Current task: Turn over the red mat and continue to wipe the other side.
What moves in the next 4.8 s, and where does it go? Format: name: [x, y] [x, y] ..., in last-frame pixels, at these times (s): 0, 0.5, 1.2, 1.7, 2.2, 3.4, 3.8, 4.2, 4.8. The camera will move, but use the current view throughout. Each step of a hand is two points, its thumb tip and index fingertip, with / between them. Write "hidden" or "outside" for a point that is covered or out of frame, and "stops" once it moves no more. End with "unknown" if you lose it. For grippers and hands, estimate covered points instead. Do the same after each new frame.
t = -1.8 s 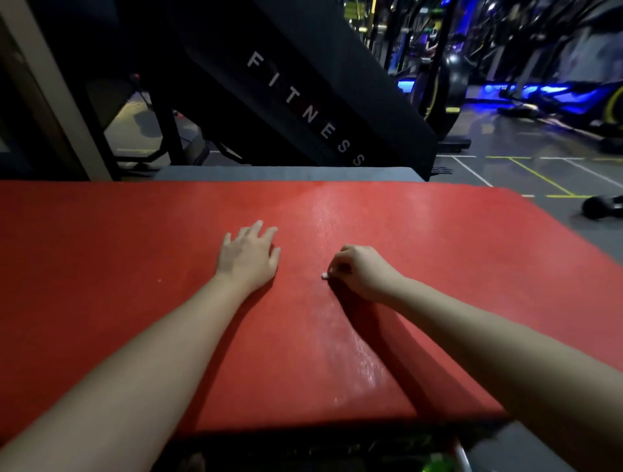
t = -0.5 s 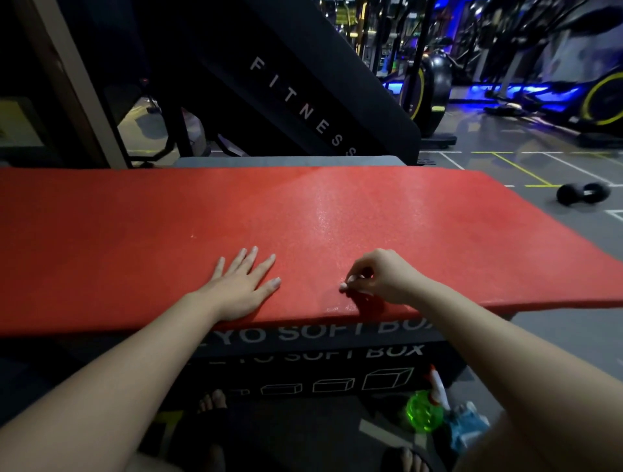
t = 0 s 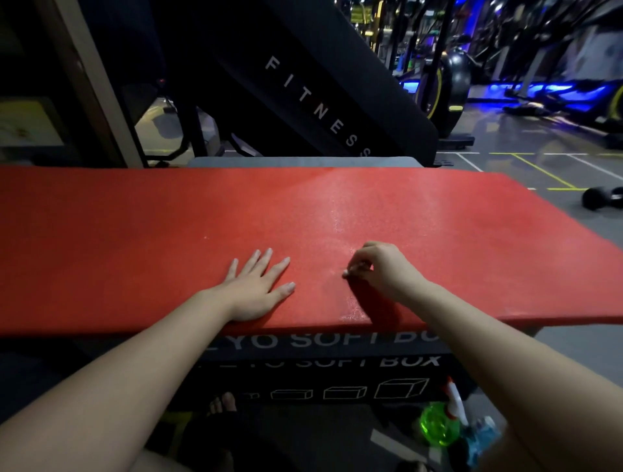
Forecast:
small white wipe: [347, 273] [343, 267] [344, 261] [334, 248] [331, 238] [316, 190] [316, 182] [320, 163] [311, 177]
left hand: [292, 284]/[288, 257] [291, 279]/[285, 243] [284, 256]/[279, 241] [287, 231]/[279, 218] [285, 222]/[281, 210] [285, 218]/[282, 204] stops
right hand: [350, 275]/[351, 272] [342, 270]/[348, 266] [345, 262]/[352, 262] [334, 247]/[339, 247] [333, 235]/[337, 238] [317, 191]/[323, 190] [316, 182]/[326, 184] [322, 163]/[323, 167] [310, 177]/[316, 178]

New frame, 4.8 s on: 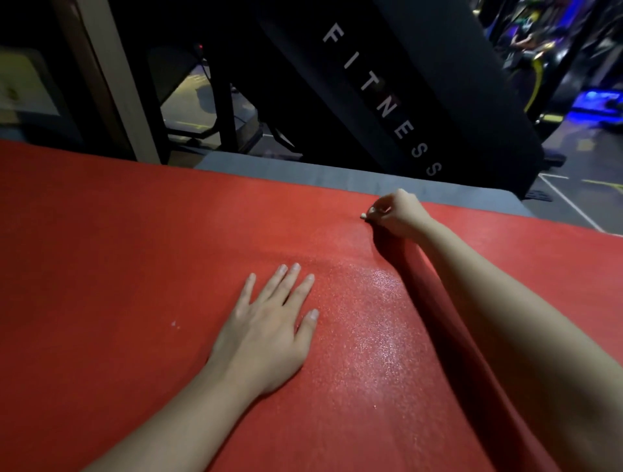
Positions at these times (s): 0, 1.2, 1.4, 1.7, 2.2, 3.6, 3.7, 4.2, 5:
red exercise mat: [277, 316] [277, 316] [277, 316] [277, 316] [277, 316] [293, 301] [313, 306] [364, 327] [348, 335]
small white wipe: [365, 215] [361, 445] [373, 428] outside outside outside outside outside outside
left hand: [314, 308]/[311, 264] [288, 393]/[291, 332] [275, 429]/[278, 357] outside/[261, 396] outside outside/[314, 467] outside outside outside/[377, 451]
right hand: [364, 216]/[373, 217] [368, 452]/[378, 448] [377, 436]/[384, 425] outside outside outside outside outside outside

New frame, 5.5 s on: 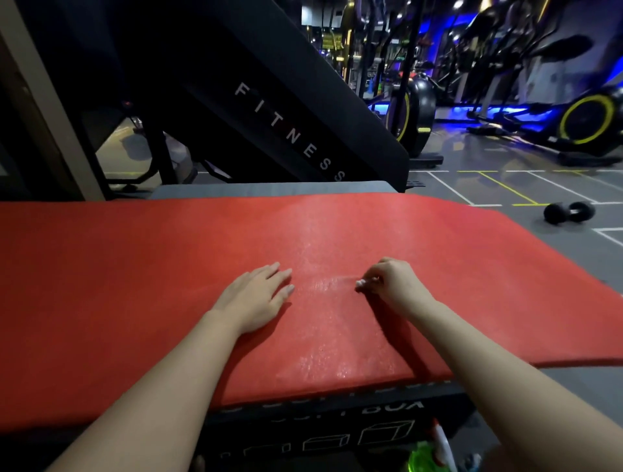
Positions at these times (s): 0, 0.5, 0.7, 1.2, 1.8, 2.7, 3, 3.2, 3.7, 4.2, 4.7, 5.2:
small white wipe: [360, 283] [347, 260] [352, 276] [338, 239] [333, 225] [323, 189] [320, 198] [315, 193] [312, 203] [314, 234] [316, 261] [330, 289]
left hand: [289, 286]/[289, 267] [277, 270]/[274, 250] [277, 269]/[274, 249] [277, 267]/[273, 247] [277, 265]/[274, 243] [278, 262]/[275, 240] [279, 264]/[274, 241] [278, 263]/[273, 242] [278, 262]/[273, 242] [276, 261]/[273, 244] [280, 269]/[273, 251] [269, 303]/[264, 275]
right hand: [357, 286]/[364, 283] [344, 262]/[351, 262] [348, 277]/[358, 277] [334, 239]/[345, 242] [331, 225]/[341, 229] [320, 191]/[327, 193] [317, 199]/[324, 202] [313, 194]/[321, 193] [311, 204]/[316, 203] [313, 236]/[317, 235] [315, 261]/[320, 260] [330, 292]/[336, 288]

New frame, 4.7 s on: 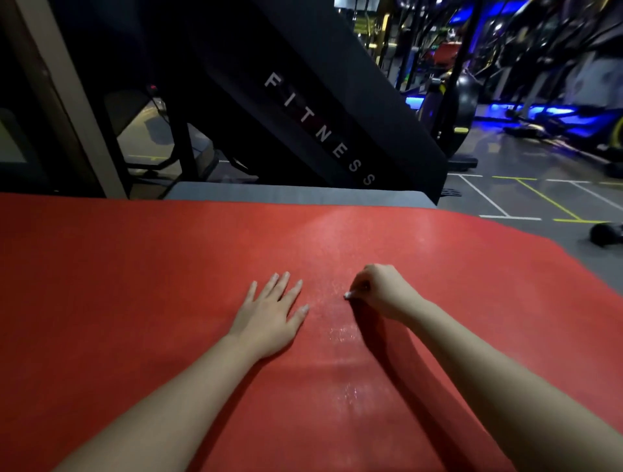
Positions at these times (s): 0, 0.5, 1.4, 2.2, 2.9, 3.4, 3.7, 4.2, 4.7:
small white wipe: [349, 295] [366, 337] [372, 369] outside [338, 328] [326, 290] [322, 279] [320, 241] [318, 221]
left hand: [308, 305]/[300, 278] [295, 349]/[290, 310] [290, 354]/[284, 317] [262, 409]/[260, 363] [253, 332]/[238, 316] [237, 290]/[231, 275] [234, 293]/[231, 273] [235, 291]/[234, 264] [237, 288]/[236, 261]
right hand: [348, 295]/[353, 293] [366, 341]/[373, 335] [366, 375]/[377, 368] outside/[375, 462] [334, 334]/[342, 325] [324, 291]/[329, 287] [321, 279]/[328, 275] [319, 241]/[328, 241] [315, 222]/[323, 222]

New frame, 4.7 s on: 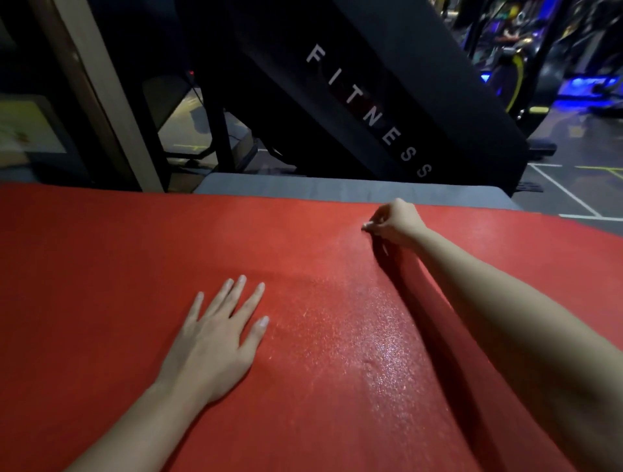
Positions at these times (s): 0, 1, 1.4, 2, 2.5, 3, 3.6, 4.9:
small white wipe: [367, 226] [357, 214] [345, 278] [363, 366] outside outside [343, 420] [349, 239]
left hand: [262, 318]/[263, 278] [261, 317]/[260, 278] [262, 313]/[259, 277] [263, 314]/[258, 282] [257, 375]/[256, 333] [210, 445]/[220, 383] [215, 417]/[229, 367] [224, 324]/[222, 280]
right hand: [364, 227]/[374, 227] [355, 216]/[363, 215] [347, 281]/[351, 280] [360, 371]/[369, 361] outside/[376, 466] outside [342, 427]/[349, 414] [351, 239]/[354, 241]

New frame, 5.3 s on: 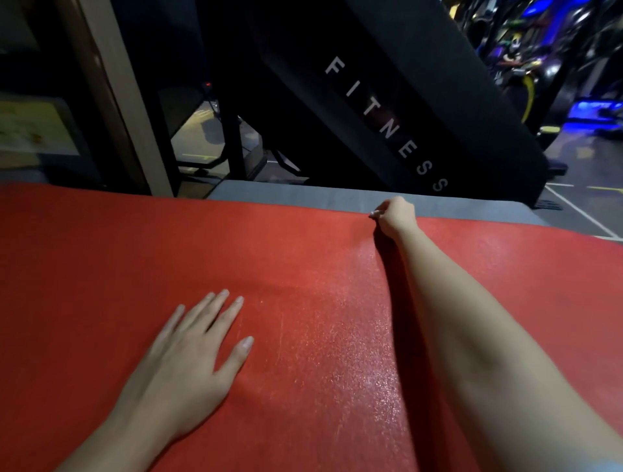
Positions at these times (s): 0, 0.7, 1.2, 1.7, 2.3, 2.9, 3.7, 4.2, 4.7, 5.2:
red exercise mat: [331, 341] [331, 341] [331, 341] [331, 341] [331, 341] [331, 341] [385, 372] [480, 407] outside outside
small white wipe: [374, 214] [357, 228] [346, 277] [343, 364] outside outside outside outside outside outside
left hand: [246, 339]/[242, 294] [246, 339]/[241, 293] [246, 338]/[240, 291] [248, 337]/[238, 295] [196, 432]/[196, 381] outside outside outside outside [315, 452]/[301, 392]
right hand: [371, 217]/[376, 217] [360, 231]/[359, 229] [346, 277]/[361, 279] [346, 369]/[350, 364] outside outside outside outside outside outside

